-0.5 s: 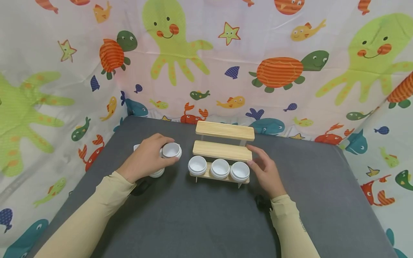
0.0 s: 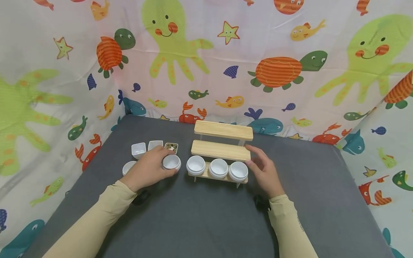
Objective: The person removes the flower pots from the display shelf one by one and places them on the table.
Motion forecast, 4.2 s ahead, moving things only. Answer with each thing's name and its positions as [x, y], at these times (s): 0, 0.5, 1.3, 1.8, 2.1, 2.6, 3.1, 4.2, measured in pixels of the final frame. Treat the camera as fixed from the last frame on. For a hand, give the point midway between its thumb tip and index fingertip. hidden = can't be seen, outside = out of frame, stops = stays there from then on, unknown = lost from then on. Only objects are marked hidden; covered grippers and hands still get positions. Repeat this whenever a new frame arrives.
round white flower pot: [196, 166] [196, 166] [196, 166] [196, 166] [196, 166] [196, 166] [194, 165] [145, 176]
left hand: [178, 162] [178, 165] [177, 165] [176, 165] [182, 165] [199, 164] [200, 163] [151, 174]

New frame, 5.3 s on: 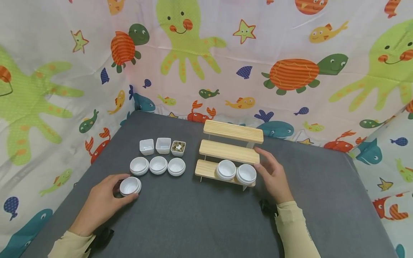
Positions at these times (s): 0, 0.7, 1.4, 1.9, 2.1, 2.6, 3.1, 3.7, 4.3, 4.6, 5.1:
round white flower pot: [226, 170] [226, 170] [226, 170] [226, 170] [226, 170] [226, 170] [220, 171] [195, 172] [171, 174] [162, 178] [155, 182]
left hand: [138, 185] [138, 183] [201, 169] [225, 168] [229, 170] [231, 169] [225, 170] [201, 170] [177, 172] [168, 176] [162, 180]

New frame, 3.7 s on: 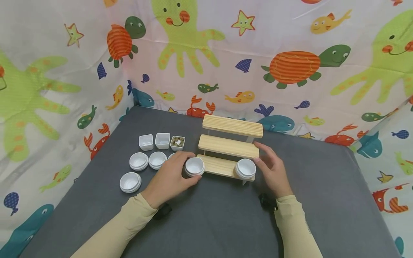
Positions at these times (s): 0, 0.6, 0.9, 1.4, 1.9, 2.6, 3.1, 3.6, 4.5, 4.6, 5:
round white flower pot: [194, 168] [170, 170] [161, 174] [154, 178] stops
left hand: [200, 166] [176, 168] [167, 171] [161, 176] [160, 177] [160, 176] [159, 177] [160, 173] [237, 166] [241, 167] [249, 168]

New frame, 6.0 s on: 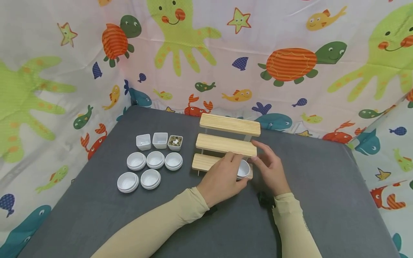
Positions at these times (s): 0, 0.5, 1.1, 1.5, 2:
round white flower pot: [242, 170] [215, 171] [183, 174] [173, 180] [171, 181]
left hand: [246, 167] [220, 168] [189, 171] [178, 178] [177, 179]

